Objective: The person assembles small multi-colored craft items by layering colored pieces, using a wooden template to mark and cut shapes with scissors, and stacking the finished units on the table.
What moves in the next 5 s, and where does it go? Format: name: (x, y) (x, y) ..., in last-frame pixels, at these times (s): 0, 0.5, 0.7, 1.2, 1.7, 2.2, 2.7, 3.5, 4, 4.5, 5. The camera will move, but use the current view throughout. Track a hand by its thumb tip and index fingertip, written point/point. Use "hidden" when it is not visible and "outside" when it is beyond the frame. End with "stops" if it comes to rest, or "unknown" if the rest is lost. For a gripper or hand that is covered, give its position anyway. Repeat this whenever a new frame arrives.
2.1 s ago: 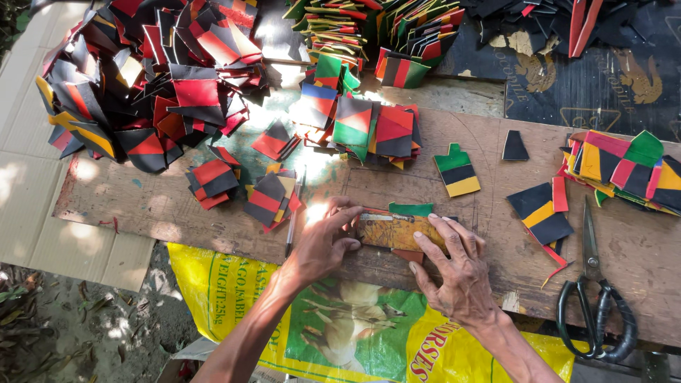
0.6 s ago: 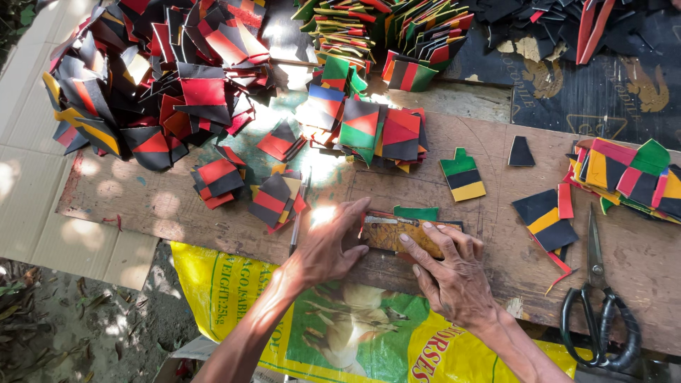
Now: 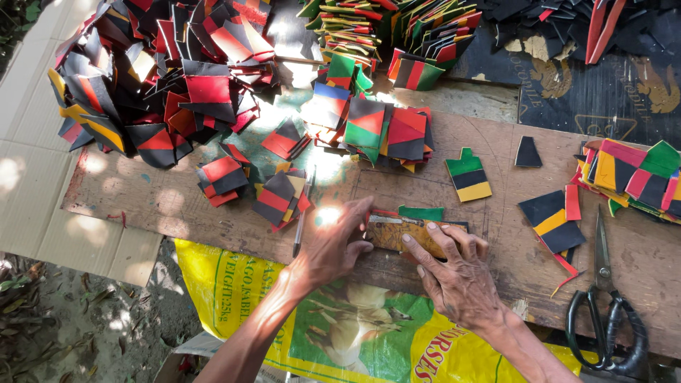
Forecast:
brown rectangular wooden template: (411, 236) (413, 237) (411, 236) (413, 236) (415, 237) (414, 236) (413, 237) (421, 238) stops
left hand: (368, 251)/(369, 198) (367, 251)/(373, 199) (367, 251)/(373, 202) (354, 250)/(352, 200) (347, 247)/(360, 209) (351, 245)/(364, 216) (345, 226)/(356, 201) (394, 252)/(417, 236) (413, 255)/(437, 244) (421, 257)/(444, 244) (409, 245)/(431, 218)
right hand: (422, 273)/(405, 240) (422, 272)/(403, 241) (421, 272)/(405, 241) (426, 277)/(401, 243) (427, 277)/(400, 243) (426, 276)/(401, 243) (425, 276)/(401, 243) (421, 270)/(415, 246) (453, 274)/(476, 228) (459, 275)/(479, 221) (464, 276)/(452, 247)

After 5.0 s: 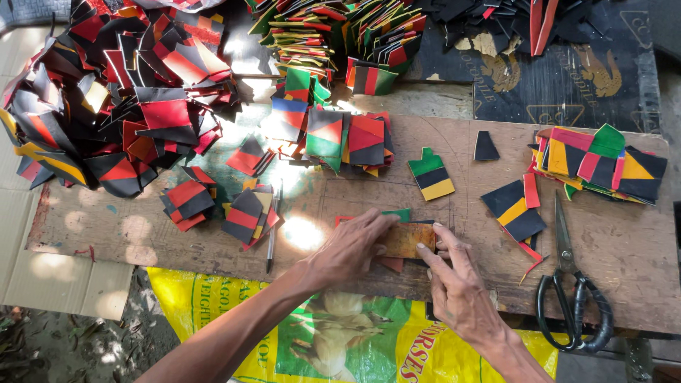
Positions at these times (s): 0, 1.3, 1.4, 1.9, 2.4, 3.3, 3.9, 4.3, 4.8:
brown rectangular wooden template: (394, 239) (394, 239) (394, 239) (394, 240) (397, 243) (313, 202) (310, 217) stops
left hand: (380, 250)/(398, 221) (387, 251)/(406, 233) (388, 251)/(401, 226) (389, 254)/(392, 218) (389, 257)/(389, 223) (303, 201)/(296, 185) (395, 265)/(401, 247) (408, 257)/(399, 232) (403, 272)/(401, 250)
right hand: (435, 274)/(420, 247) (446, 257)/(446, 228) (446, 261)/(447, 227) (410, 277)/(403, 248) (402, 268)/(409, 201) (399, 272)/(416, 200) (402, 270)/(420, 199) (298, 270)/(290, 263) (260, 282)/(258, 274)

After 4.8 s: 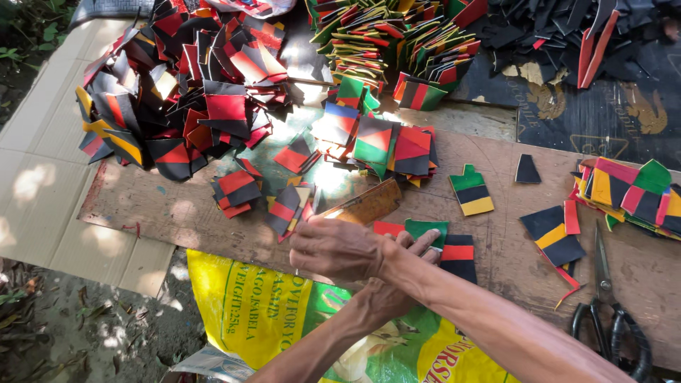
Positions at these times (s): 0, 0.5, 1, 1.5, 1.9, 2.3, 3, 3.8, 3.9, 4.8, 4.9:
white ballpoint pen: (314, 213) (542, 170) (549, 263) (484, 234) (479, 235) (484, 223) (497, 208) (529, 214) stops
black piece with a red stripe: (458, 255) (458, 255) (458, 255) (458, 255) (458, 255) (458, 255) (458, 255) (458, 255) (456, 248) (489, 273) (470, 272)
left hand: (435, 277)/(434, 255) (428, 269)/(436, 249) (427, 264)/(436, 242) (428, 263)/(436, 241) (428, 263)/(436, 241) (426, 264)/(436, 242) (426, 265)/(437, 241) (426, 265)/(434, 241) (426, 265)/(431, 238) (483, 292)/(476, 272) (470, 282)/(461, 266)
right hand: (303, 265)/(304, 257) (589, 213)/(592, 210) (487, 273)/(483, 263) (456, 256)/(454, 251) (452, 255)/(452, 249) (458, 241)/(454, 235) (463, 226)/(464, 217) (489, 238)/(503, 215) (462, 259)/(472, 229) (518, 306)/(517, 291) (555, 317)/(568, 305)

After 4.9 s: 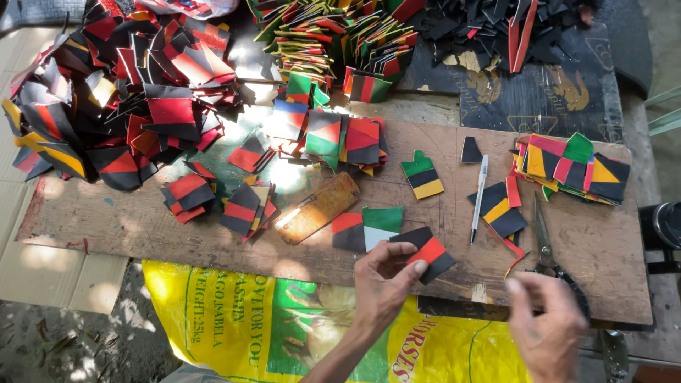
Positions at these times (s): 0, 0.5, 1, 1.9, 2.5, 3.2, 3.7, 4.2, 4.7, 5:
black-handled scissors: (546, 260) (556, 269) (536, 316) (438, 304) (439, 305) (440, 304) (438, 306) (438, 305) (440, 307) (450, 307)
black piece with a red stripe: (426, 254) (407, 248) (405, 246) (409, 248) (409, 248) (411, 247) (412, 247) (413, 248) (415, 249) (428, 264)
left hand: (425, 263)/(418, 249) (409, 264)/(408, 242) (414, 256)/(406, 229) (419, 258)/(411, 228) (419, 256)/(411, 227) (420, 256)/(414, 226) (422, 257)/(416, 228) (424, 258)/(417, 228) (427, 263)/(421, 233) (438, 275)/(434, 248)
right hand: (506, 289)/(516, 277) (563, 324)/(581, 304) (486, 350)/(490, 341) (419, 331)/(422, 330) (419, 332)/(423, 333) (429, 336)/(427, 343) (428, 336)/(427, 350) (426, 335)/(424, 340) (427, 337)/(425, 348) (435, 334)/(434, 345)

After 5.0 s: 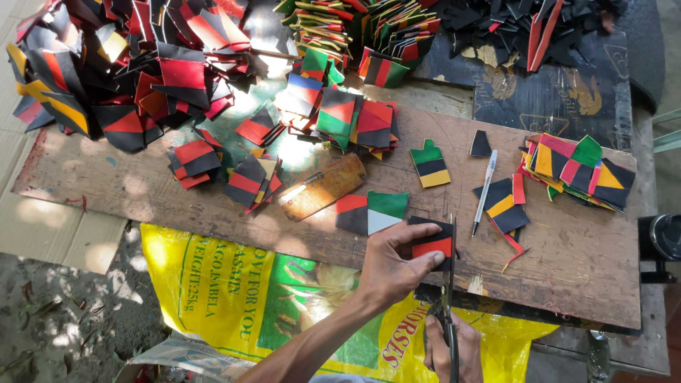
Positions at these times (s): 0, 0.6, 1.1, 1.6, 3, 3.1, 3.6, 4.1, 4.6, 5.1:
brown rectangular wooden template: (323, 187) (323, 187) (323, 187) (323, 187) (323, 187) (323, 187) (325, 188) (316, 180) (382, 218) (382, 220)
black-handled scissors: (447, 293) (485, 310) (551, 268) (547, 259) stops
black piece with a red stripe: (431, 246) (447, 260) (430, 265) (433, 231) (416, 228) stops
left hand: (441, 257)/(439, 231) (456, 263)/(458, 242) (417, 268)/(414, 261) (383, 238)/(388, 222) (384, 234)/(392, 213) (369, 225)/(377, 207) (310, 223)/(294, 186) (285, 190)/(279, 174) (348, 204)/(343, 192) (353, 206)/(346, 195)
right hand: (430, 318)/(427, 329) (461, 321)/(463, 333) (536, 298)/(571, 292) (441, 270)/(456, 243) (408, 251)/(423, 194) (423, 242)/(443, 193) (440, 244)/(444, 222) (443, 239)/(447, 218) (441, 235)/(442, 216) (438, 235)/(436, 223)

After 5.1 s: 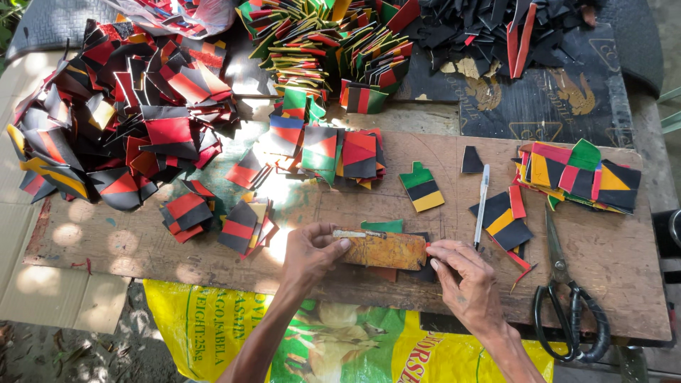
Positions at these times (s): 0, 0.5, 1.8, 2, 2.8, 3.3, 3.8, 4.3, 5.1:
left hand: (347, 241)/(340, 229) (349, 244)/(340, 231) (332, 249)/(325, 228) (331, 246)/(326, 228) (333, 247)/(326, 228) (332, 248)/(325, 229) (332, 249)/(326, 231) (331, 267)/(332, 220) (338, 268)/(344, 222)
right hand: (436, 263)/(432, 250) (436, 261)/(432, 250) (420, 269)/(415, 246) (419, 269)/(416, 246) (418, 268)/(415, 246) (418, 268)/(415, 244) (430, 275)/(397, 250) (402, 274)/(391, 253) (400, 272)/(387, 252)

